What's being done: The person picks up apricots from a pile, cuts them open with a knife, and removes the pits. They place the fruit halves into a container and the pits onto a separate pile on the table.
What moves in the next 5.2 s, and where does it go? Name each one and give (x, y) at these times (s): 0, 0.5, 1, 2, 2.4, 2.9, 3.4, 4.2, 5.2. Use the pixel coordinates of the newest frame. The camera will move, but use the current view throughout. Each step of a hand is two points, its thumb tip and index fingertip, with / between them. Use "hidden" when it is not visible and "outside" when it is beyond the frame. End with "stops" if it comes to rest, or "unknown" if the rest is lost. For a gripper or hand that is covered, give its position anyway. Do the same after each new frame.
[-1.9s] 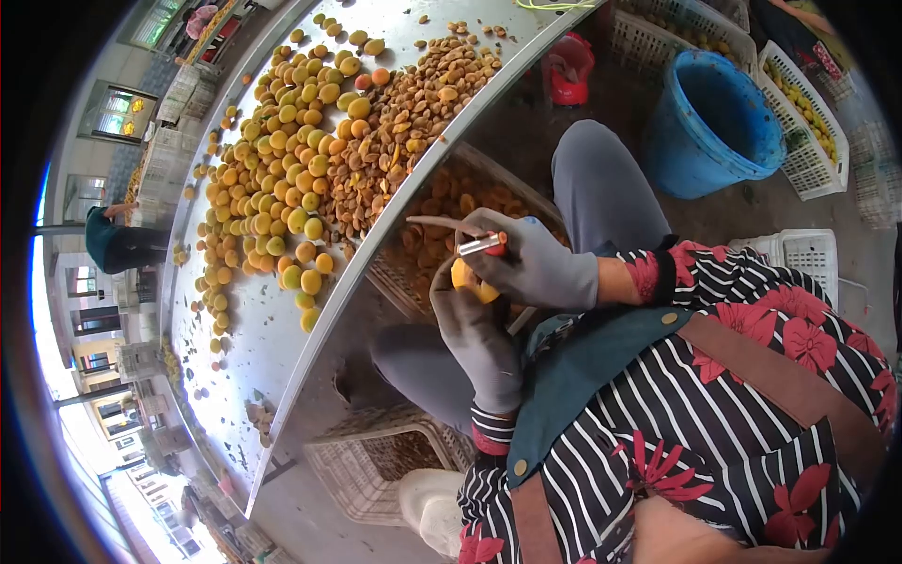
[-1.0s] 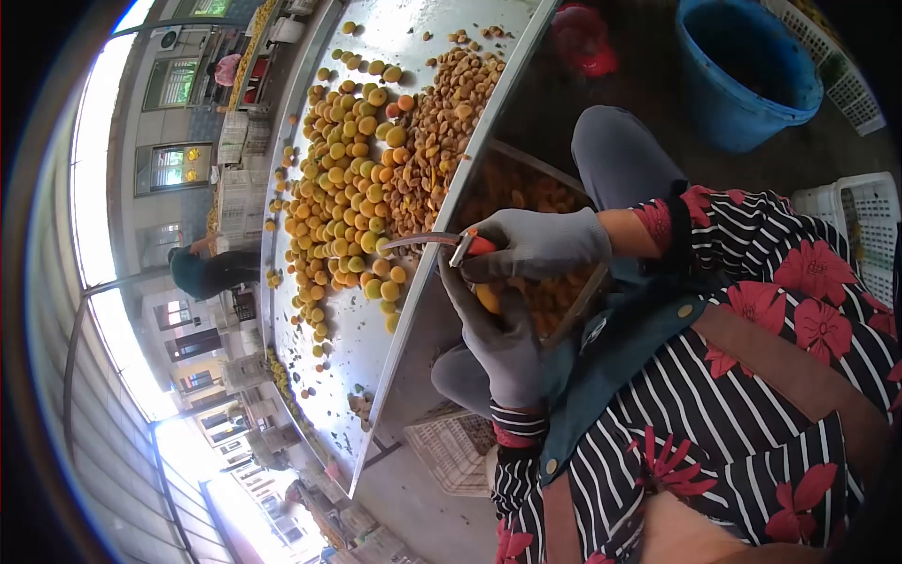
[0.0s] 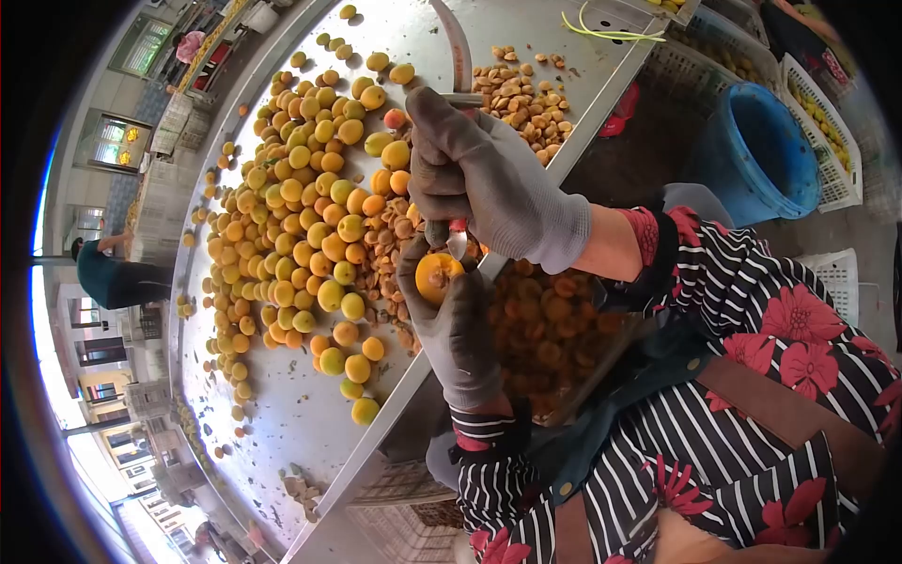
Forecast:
red-handled curved knife: (462, 106) (460, 121) (453, 142) (437, 155) (457, 142) (434, 146) (409, 205) (473, 116) (396, 192)
yellow-orange apricot: (438, 278) (441, 269) (439, 274) (469, 277) (483, 274) (474, 275) (457, 274) (431, 272) hidden
left hand: (466, 273)/(425, 240) (458, 259)/(431, 231) (469, 252)/(431, 239) (488, 257)/(476, 245) (509, 259)/(474, 243) (498, 254)/(484, 242) (513, 268)/(504, 264) (374, 268)/(435, 234) (410, 336)/(394, 318)
right hand: (422, 90)/(444, 154) (408, 128)/(416, 167) (402, 150)/(426, 192) (397, 170)/(433, 214) (422, 145)/(452, 187) (399, 156)/(440, 208) (377, 238)/(443, 261) (446, 103)/(456, 146) (406, 223)/(413, 211)

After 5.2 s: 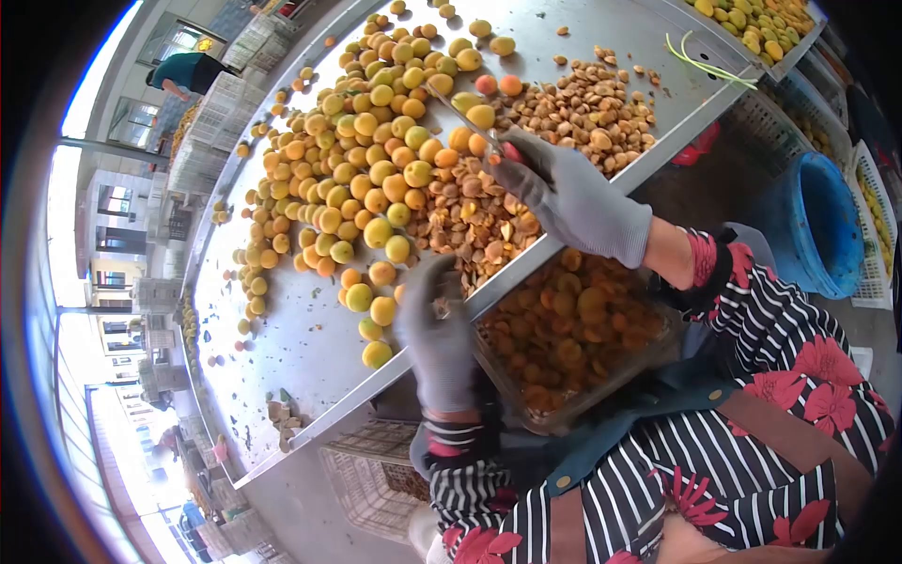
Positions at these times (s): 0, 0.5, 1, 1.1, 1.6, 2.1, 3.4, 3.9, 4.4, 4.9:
red-handled curved knife: (490, 141) (465, 174) (484, 181) (492, 181) (490, 190) (488, 196) (482, 207) (483, 217) (483, 220) (486, 231)
reddish-orange apricot: (351, 278) (387, 255) (462, 213) (470, 215) (467, 218) (468, 211) (444, 210) (444, 210) (453, 210) (455, 220)
left hand: (457, 281)/(448, 260) (361, 270)/(349, 277) (460, 217)/(459, 182) (472, 216)/(464, 184) (446, 222)/(460, 189) (455, 215)/(460, 189) (434, 220)/(435, 184) (431, 219)/(441, 185) (444, 222)/(454, 185) (447, 224)/(419, 168)
right hand: (495, 170)/(499, 164) (469, 197)/(479, 184) (494, 201)/(481, 220) (500, 199)/(492, 219) (496, 207)/(489, 215) (495, 212)/(504, 219) (489, 225)/(501, 228) (493, 236)/(496, 228) (498, 243)/(501, 229) (497, 248)/(511, 238)

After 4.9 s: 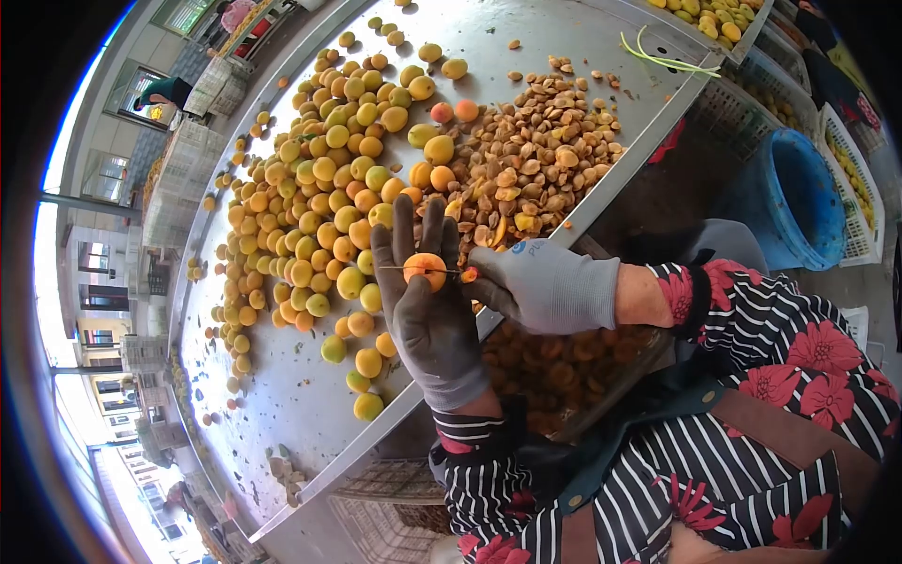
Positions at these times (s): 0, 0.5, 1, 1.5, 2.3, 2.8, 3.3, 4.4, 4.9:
red-handled curved knife: (458, 274) (462, 272) (464, 271) (466, 284) (462, 280) (458, 281) (456, 270) (426, 206) (434, 204)
reddish-orange apricot: (424, 272) (419, 267) (417, 271) (417, 284) (417, 283) (411, 286) (390, 287) hidden hidden
yellow apricot: (368, 362) (368, 362) (368, 362) (368, 362) (368, 362) (368, 362) (368, 362) (368, 362) (358, 343)
left hand: (417, 279)/(380, 218) (406, 280)/(410, 212) (403, 278)/(384, 225) (386, 282)/(381, 228) (409, 291)/(386, 225) (384, 305)/(391, 234) (364, 309)/(369, 245) (504, 383)/(503, 356) (379, 332)/(356, 332)
right hand: (473, 290)/(486, 276) (472, 297)/(470, 282) (477, 291)/(487, 276) (483, 297)/(493, 280) (485, 294)/(499, 276) (486, 296)/(498, 276) (477, 292)/(493, 282) (447, 219)/(424, 189) (447, 227)/(460, 214)

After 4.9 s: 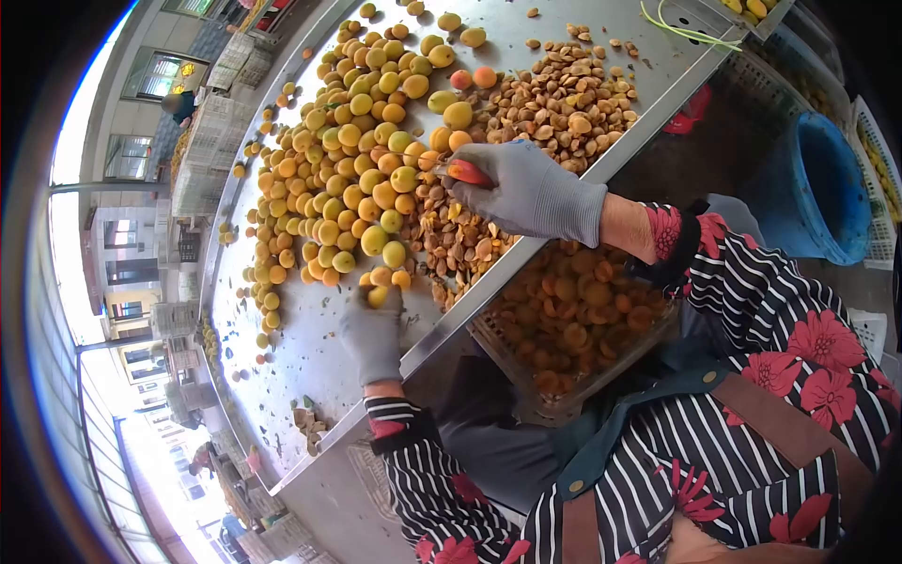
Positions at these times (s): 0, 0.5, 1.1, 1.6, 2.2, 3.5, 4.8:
red-handled curved knife: (443, 168) (458, 161) (465, 148) (464, 150) (455, 154) (459, 147) (456, 146)
yellow apricot: (378, 296) (426, 224) (424, 222) (418, 231) (403, 245) (413, 236) (409, 236)
left hand: (397, 286)/(376, 286) (400, 232)/(413, 202) (397, 231)/(415, 208) (394, 239)/(409, 213) (379, 252)/(397, 231) (384, 248)/(406, 222) (391, 248)/(391, 212)
right hand: (453, 189)/(468, 177) (480, 187)/(479, 178) (481, 197)/(474, 197) (479, 197)/(471, 198) (468, 204)/(458, 206) stops

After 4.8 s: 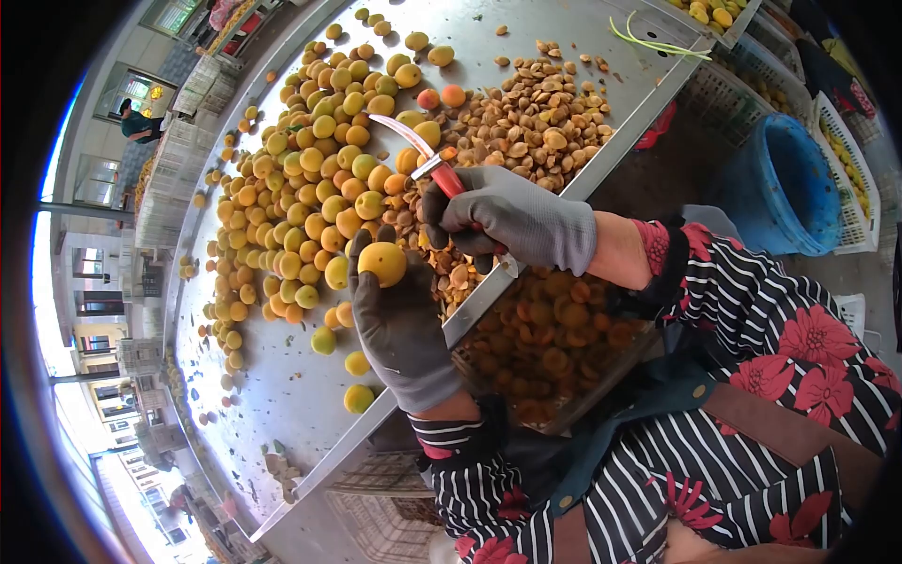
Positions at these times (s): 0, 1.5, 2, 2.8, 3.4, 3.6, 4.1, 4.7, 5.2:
red-handled curved knife: (433, 162) (410, 228) (412, 237) (419, 249) (428, 244) (424, 228) (418, 253) (423, 264) (428, 265)
yellow apricot: (382, 264) (370, 264) (396, 273) (401, 272) (408, 265) (402, 259) (380, 269) (386, 269) (389, 272)
left hand: (363, 278)/(360, 238) (346, 282)/(350, 238) (393, 284)/(374, 238) (353, 294)/(386, 245) (360, 275)/(401, 239) (363, 260)/(394, 235) (334, 271)/(382, 240) (339, 272)/(401, 246) (337, 283)/(395, 249)
right hand: (449, 222)/(437, 226) (419, 246)/(432, 245) (425, 257)/(432, 250) (432, 266)/(440, 256) (436, 264)/(442, 247) (418, 245)/(456, 277) (424, 262)/(440, 268) (439, 282)/(455, 262) (445, 286)/(454, 264)

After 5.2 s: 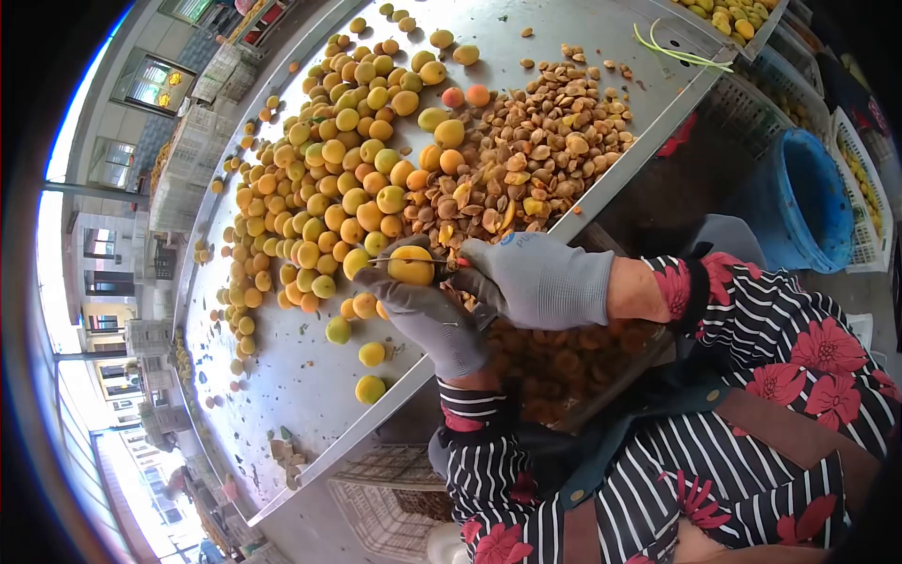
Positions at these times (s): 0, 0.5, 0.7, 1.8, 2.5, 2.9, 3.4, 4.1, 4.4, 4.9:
red-handled curved knife: (450, 262) (463, 258) (470, 261) (466, 272) (468, 275) (477, 275) (485, 272) (485, 220) (487, 293) (505, 292)
yellow apricot: (410, 266) (424, 262) (433, 267) (415, 274) (426, 278) (426, 282) (407, 298) (500, 284) hidden hidden
left hand: (359, 275)/(417, 245) (390, 265)/(400, 210) (424, 265)/(400, 207) (405, 278)/(387, 224) (422, 274)/(355, 237) (474, 267)/(310, 252) (438, 285)/(287, 262) (517, 277)/(475, 233) (483, 293)/(461, 260) (540, 288)/(509, 268)
right hand: (465, 283)/(475, 262) (474, 273)/(479, 264) (485, 275)/(491, 261) (475, 289)/(480, 277) (482, 290)/(493, 274) (482, 290)/(504, 297) (494, 293)/(512, 284) (479, 255)/(485, 247) (483, 309)/(485, 282) (510, 304)/(512, 282)

